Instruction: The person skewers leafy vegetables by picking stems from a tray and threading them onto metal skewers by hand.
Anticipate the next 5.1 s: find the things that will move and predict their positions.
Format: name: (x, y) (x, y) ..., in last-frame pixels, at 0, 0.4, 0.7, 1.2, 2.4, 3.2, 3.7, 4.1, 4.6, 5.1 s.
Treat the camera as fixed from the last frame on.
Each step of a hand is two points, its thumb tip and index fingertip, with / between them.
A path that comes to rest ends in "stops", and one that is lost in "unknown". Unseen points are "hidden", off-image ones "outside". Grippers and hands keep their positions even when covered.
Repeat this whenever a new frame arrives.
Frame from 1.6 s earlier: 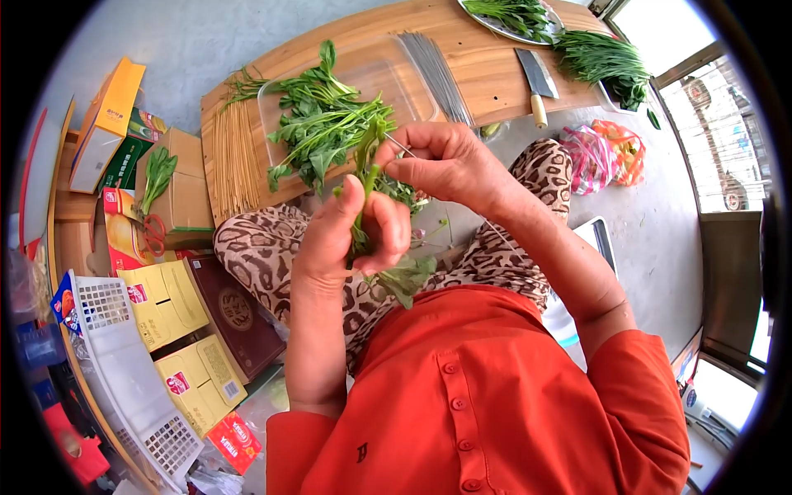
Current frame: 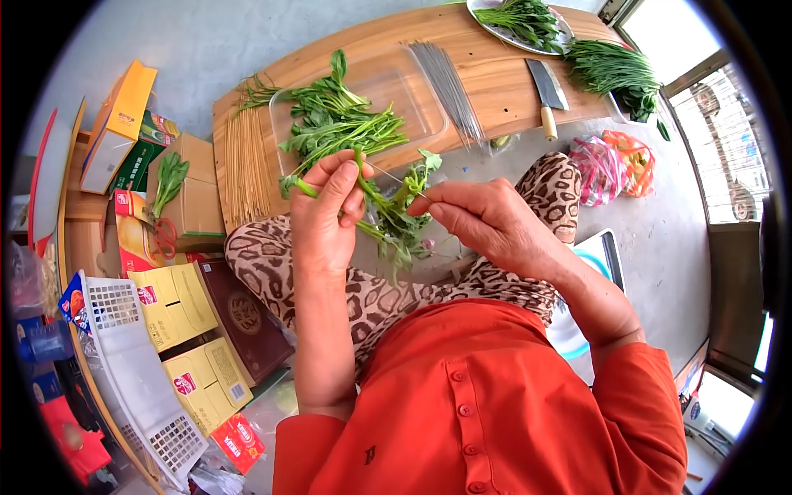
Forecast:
metal skewer with threaded greens: (411, 189) (409, 190) (409, 191) (409, 196) (419, 163) (411, 191) (410, 191) (409, 192) (406, 194) (410, 189)
small bunch of leafy stems: (369, 204) (368, 205) (368, 206) (367, 210) (383, 206) (359, 217) (361, 216) (358, 217) (355, 218) (389, 204)
left hand: (350, 164)/(357, 153) (350, 166)/(355, 155) (351, 168)/(357, 156) (352, 173)/(355, 163) (415, 194)/(406, 184) (357, 168)/(359, 159) (349, 166)/(360, 156) unknown
right hand: (437, 211)/(422, 211) (436, 212)/(421, 212) (435, 212)/(420, 212) (433, 216)/(418, 218) (407, 184)/(408, 183) (438, 214)/(426, 219) (435, 212)/(418, 217) (432, 213)/(416, 218) (431, 219)/(419, 223) (431, 198)/(413, 225)

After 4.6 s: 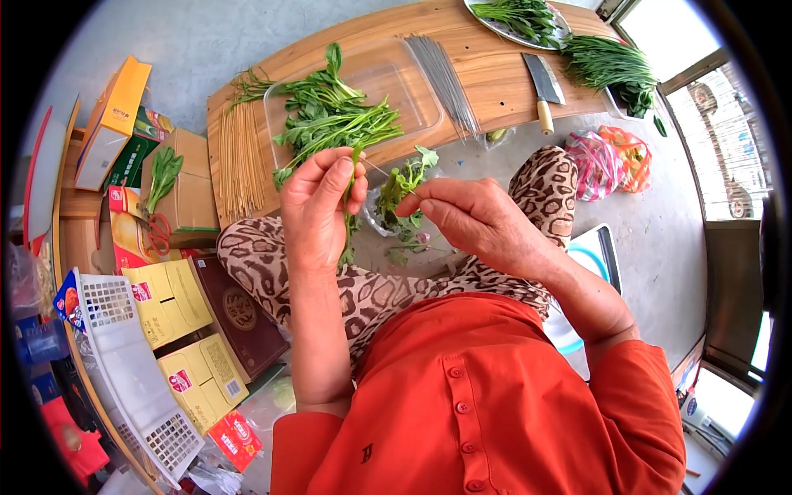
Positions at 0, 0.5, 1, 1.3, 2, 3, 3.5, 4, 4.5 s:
metal skewer with threaded greens: (401, 183) (405, 177) (420, 180) (438, 182) hidden (476, 182) (478, 183) (472, 185) (457, 188)
small bunch of leafy stems: (349, 208) (383, 193) (390, 212) hidden hidden hidden hidden hidden hidden
bunch of leafy green stems: hidden hidden hidden hidden hidden hidden (334, 130) (325, 130) (243, 120)
left hand: (342, 159)/(353, 151) (380, 172)/(393, 160) (404, 181)/(413, 173) (370, 150)/(377, 145) (358, 110)/(358, 109) (355, 109)/(357, 105) (383, 127)/(379, 118) (339, 95)/(335, 87) (178, 73)/(188, 57)
right hand: (427, 208)/(415, 213) (426, 186)/(408, 214) (438, 190)/(425, 207) (463, 194)/(455, 211) unknown

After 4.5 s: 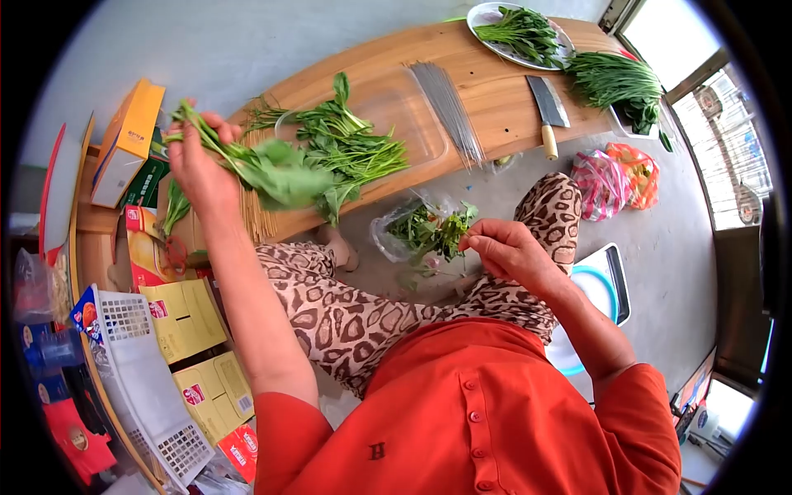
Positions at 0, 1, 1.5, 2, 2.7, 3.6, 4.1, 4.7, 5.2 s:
metal skewer with threaded greens: (455, 228) hidden hidden hidden (419, 234) (416, 217) (404, 228) stops
bunch of leafy green stems: (254, 163) (349, 245) (350, 246) (351, 248) (347, 255) (327, 238) (329, 237) (336, 242) (336, 243)
left hand: (189, 118)/(198, 101) (330, 182)/(343, 181) (331, 184)/(341, 181) (332, 182)/(344, 184) (334, 194)/(344, 194) (310, 185)/(307, 166) (313, 186)/(326, 174) (325, 190)/(336, 183) (327, 190)/(337, 182)

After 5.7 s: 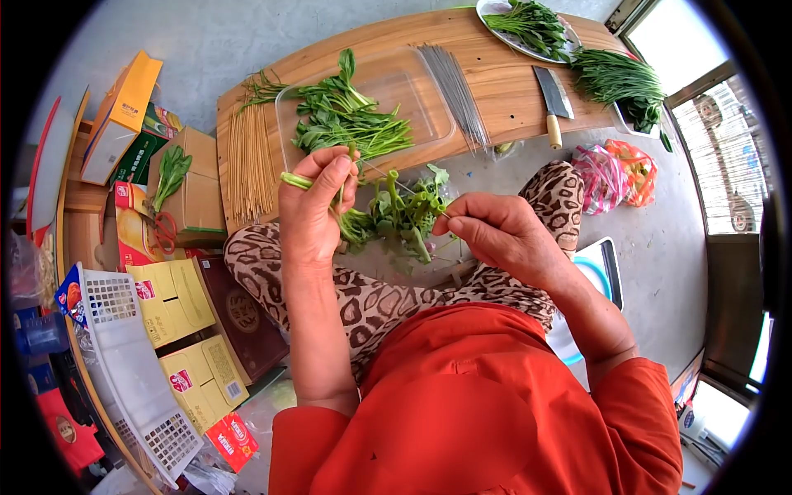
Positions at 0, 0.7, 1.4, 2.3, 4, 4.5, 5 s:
bunch of leafy green stems: (343, 215) (342, 217) (340, 222) (354, 198) (349, 210) stops
left hand: (343, 158)/(349, 150) (346, 168)/(349, 156) (345, 171)/(350, 166) (350, 170)/(358, 133) (340, 162)/(357, 157) stops
right hand: (456, 225)/(445, 237) (459, 227)/(450, 241) (449, 223)/(435, 243) (454, 200)/(441, 219) (445, 217)/(434, 232) (448, 217)/(435, 234) unknown

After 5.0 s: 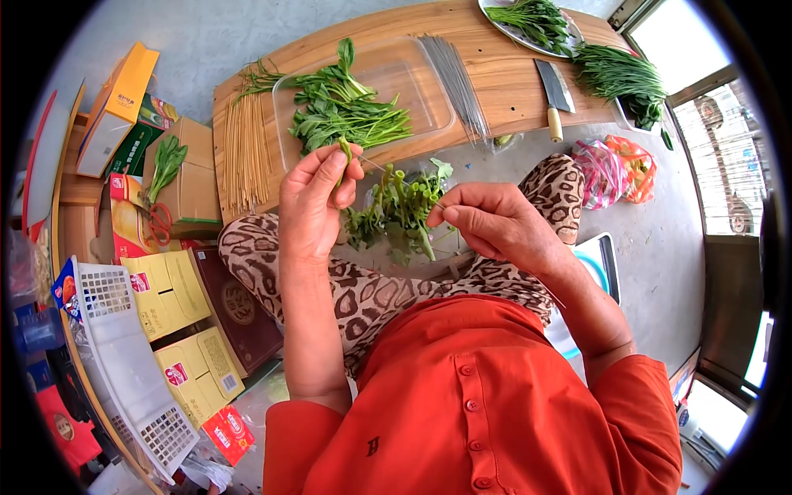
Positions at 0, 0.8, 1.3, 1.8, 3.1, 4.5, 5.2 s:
metal skewer with threaded greens: (421, 195) (422, 201) (420, 197) (424, 192) hidden (420, 172) (418, 177)
bunch of leafy green stems: (342, 202) (345, 213) (362, 213) (381, 204) hidden hidden hidden
left hand: (339, 154)/(355, 147) (346, 164)/(362, 164) (362, 174)/(375, 168) (388, 178)/(398, 171) (388, 127)/(386, 121) (333, 123)/(351, 113) (350, 134)/(343, 120)

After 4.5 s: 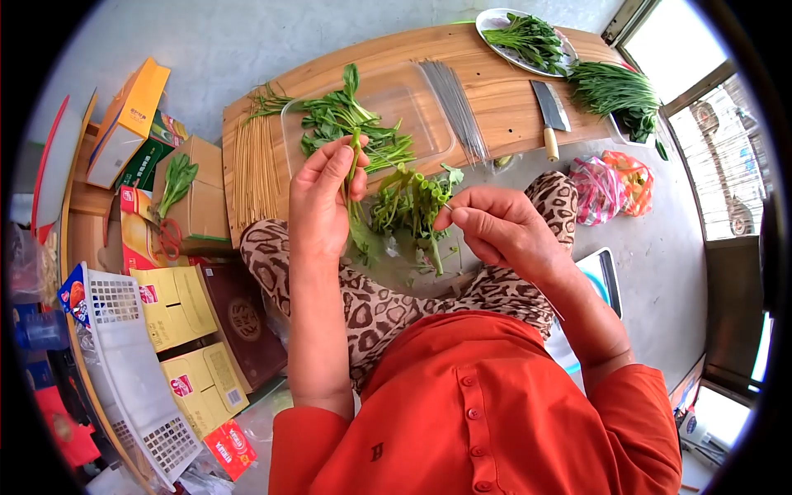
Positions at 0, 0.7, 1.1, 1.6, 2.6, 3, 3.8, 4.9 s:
metal skewer with threaded greens: (423, 194) (421, 198) (423, 200) (429, 201) (494, 189) (508, 193) (491, 190) (439, 184)
pair of leafy green stems: hidden hidden hidden hidden hidden hidden (346, 142) (367, 193)
left hand: (344, 149)/(360, 140) (360, 159)/(353, 146) (360, 160)/(353, 155) (364, 166)/(357, 158) (383, 141)/(382, 139) (398, 161)/(392, 154) (359, 106)/(360, 101) (367, 134)/(375, 127)
right hand: (459, 210)/(445, 229) (455, 214)/(441, 233) (456, 217)/(440, 235) (461, 218)/(445, 238) (527, 206)/(510, 220) (536, 210)/(521, 223) (521, 203)/(506, 218) (473, 205)/(458, 222)

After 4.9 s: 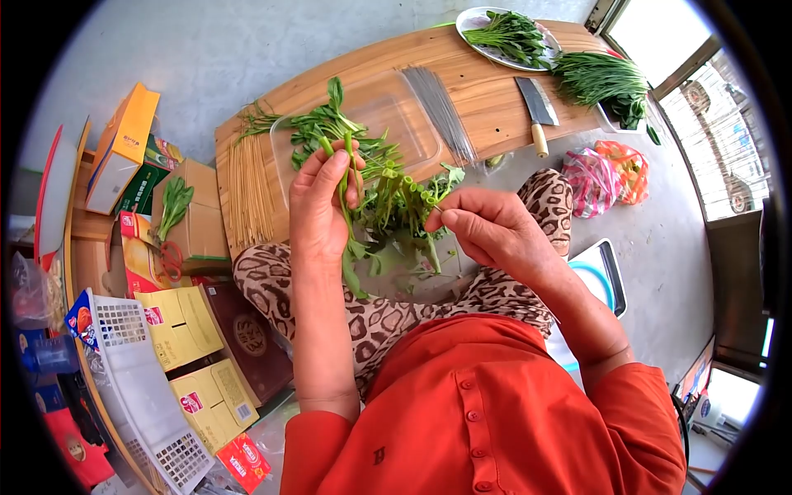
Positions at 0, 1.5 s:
left hand: (341, 153)/(350, 144) (364, 168)/(374, 155)

